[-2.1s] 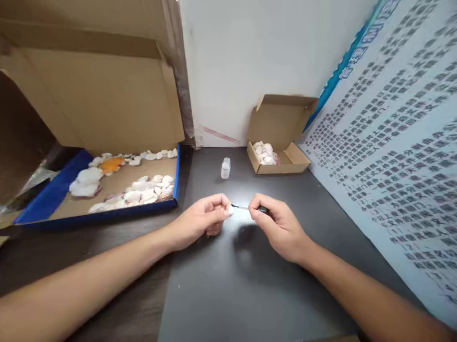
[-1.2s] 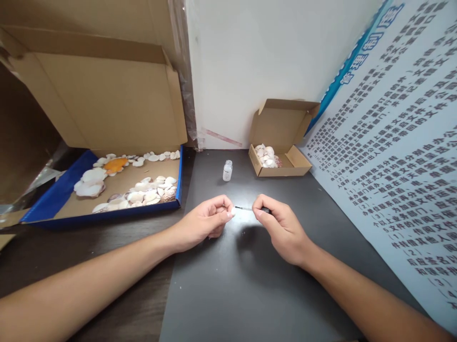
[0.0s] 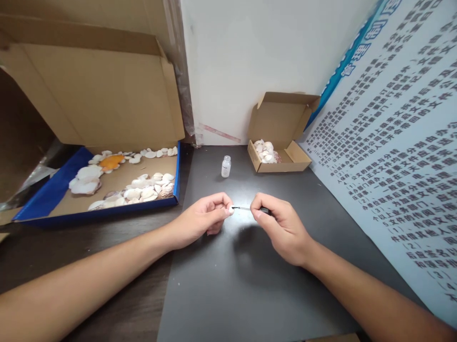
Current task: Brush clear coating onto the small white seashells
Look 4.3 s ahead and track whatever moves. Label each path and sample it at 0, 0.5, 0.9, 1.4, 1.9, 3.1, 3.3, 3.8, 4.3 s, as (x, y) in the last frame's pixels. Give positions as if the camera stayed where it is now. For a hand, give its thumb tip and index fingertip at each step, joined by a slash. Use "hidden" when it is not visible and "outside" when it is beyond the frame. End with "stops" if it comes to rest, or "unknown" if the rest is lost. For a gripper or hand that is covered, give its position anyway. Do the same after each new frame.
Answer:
small white seashell: (231, 210) (230, 209) (227, 201) (227, 202) (227, 200) (227, 199) (227, 200) (224, 204) (225, 206)
left hand: (236, 210)/(228, 214) (234, 210)/(226, 213) (230, 204)/(226, 204) (229, 204)/(225, 205) (229, 202)/(225, 205) (230, 199)/(223, 204) (228, 201)/(223, 204) (227, 207)/(222, 208) (227, 207)/(223, 209)
right hand: (255, 211)/(263, 225) (254, 212)/(262, 227) (252, 211)/(257, 224) (251, 214)/(256, 228) (250, 210)/(255, 224) (250, 212)/(252, 225) (251, 212)/(254, 226) (258, 224)/(248, 225) (258, 227)/(256, 229)

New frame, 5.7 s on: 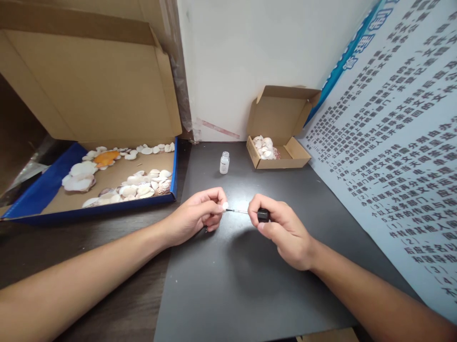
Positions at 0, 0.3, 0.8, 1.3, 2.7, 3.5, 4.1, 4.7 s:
thin brush with black cap handle: (258, 215) (256, 217) (257, 210) (259, 206) (257, 204) (254, 211) (256, 212) (256, 205)
right hand: (260, 223)/(259, 227) (260, 226)/(259, 230) (259, 216)/(258, 221) (261, 211)/(260, 215) (260, 211)/(259, 218) (256, 215)/(256, 224) (257, 218)/(258, 226) (258, 214)/(257, 215)

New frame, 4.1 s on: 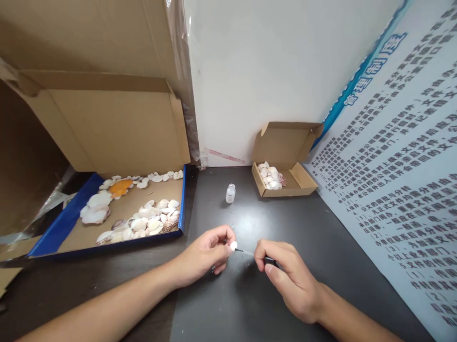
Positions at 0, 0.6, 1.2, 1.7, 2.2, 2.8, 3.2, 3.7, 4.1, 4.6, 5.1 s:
small white seashell: (233, 246) (236, 243) (237, 232) (236, 232) (226, 226) (231, 241) (232, 239) (232, 241) (233, 241) (232, 237) (234, 236)
thin brush with black cap handle: (264, 259) (264, 250) (265, 217) (268, 243) (261, 242) (258, 245) (260, 241) (257, 252) (258, 243) (259, 247) (258, 248)
left hand: (239, 247)/(230, 249) (239, 247)/(232, 245) (243, 235)/(236, 235) (239, 236)/(233, 238) (232, 228)/(226, 229) (236, 244)/(233, 245) (238, 242)/(233, 245) (238, 243)/(232, 245) (240, 242)/(233, 246) (237, 239)/(232, 241) (237, 238)/(232, 240)
right hand: (265, 267)/(267, 276) (267, 262)/(265, 263) (267, 225)/(263, 227) (270, 248)/(265, 254) (263, 248)/(258, 250) (260, 251)/(256, 255) (261, 246)/(257, 251) (258, 256)/(256, 263) (259, 248)/(257, 256) (261, 253)/(259, 261) (259, 254)/(257, 262)

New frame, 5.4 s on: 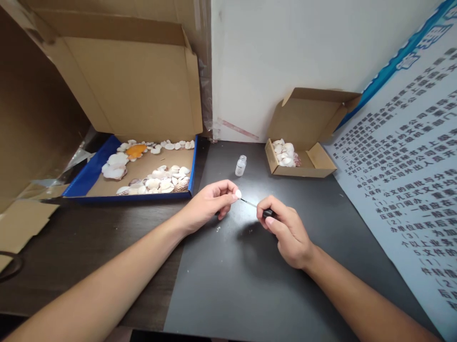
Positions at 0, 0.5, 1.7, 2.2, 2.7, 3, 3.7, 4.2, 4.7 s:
thin brush with black cap handle: (264, 211) (264, 209) (264, 211) (264, 211) (268, 211) (268, 209) (258, 213) (255, 215) (261, 212)
left hand: (243, 196)/(237, 198) (250, 200)/(239, 203) (250, 201)/(243, 204) (249, 201)/(243, 205) (244, 194)/(238, 198) (237, 197)/(233, 198) (236, 194)/(235, 196) (237, 195)/(234, 198) (239, 198)/(234, 201)
right hand: (266, 218)/(262, 224) (266, 217)/(261, 223) (264, 216)/(262, 224) (265, 219)/(262, 225) (267, 219)/(264, 224) (267, 214)/(263, 220) (257, 222)/(254, 226) (256, 223)/(253, 226) (259, 222)/(257, 224)

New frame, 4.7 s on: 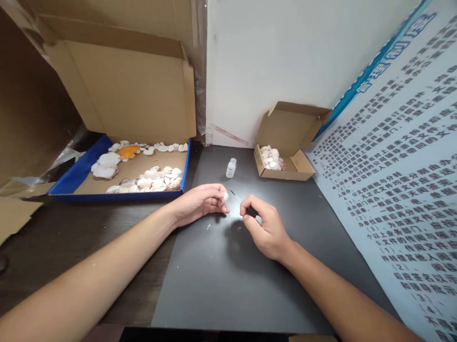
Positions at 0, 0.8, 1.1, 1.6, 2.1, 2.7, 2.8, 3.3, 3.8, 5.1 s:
small white seashell: (225, 196) (227, 199) (227, 199) (228, 201) (228, 202) (226, 199) (228, 203) stops
thin brush with black cap handle: (248, 208) (247, 210) (252, 205) (248, 209) (254, 207) (259, 211) (253, 210) (251, 211) stops
left hand: (228, 195)/(224, 198) (230, 200)/(226, 202) (231, 200)/(225, 202) (232, 204)/(227, 203) (229, 204)/(226, 203) (230, 200)/(224, 202) (231, 204)/(225, 205) stops
right hand: (246, 218)/(244, 219) (245, 217)/(242, 219) (250, 213)/(248, 216) (250, 215)/(248, 219) (252, 214)/(250, 217) (257, 217)/(257, 224) (254, 218)/(252, 224) (251, 218)/(248, 223) stops

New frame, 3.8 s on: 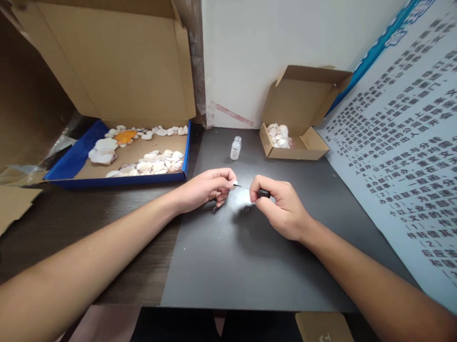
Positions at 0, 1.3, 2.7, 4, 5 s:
left hand: (237, 187)/(232, 187) (237, 185)/(232, 187) (233, 178)/(230, 181) (237, 178)/(231, 181) (237, 181)/(232, 180)
right hand: (260, 199)/(260, 204) (257, 198)/(256, 204) (255, 197)/(250, 201) stops

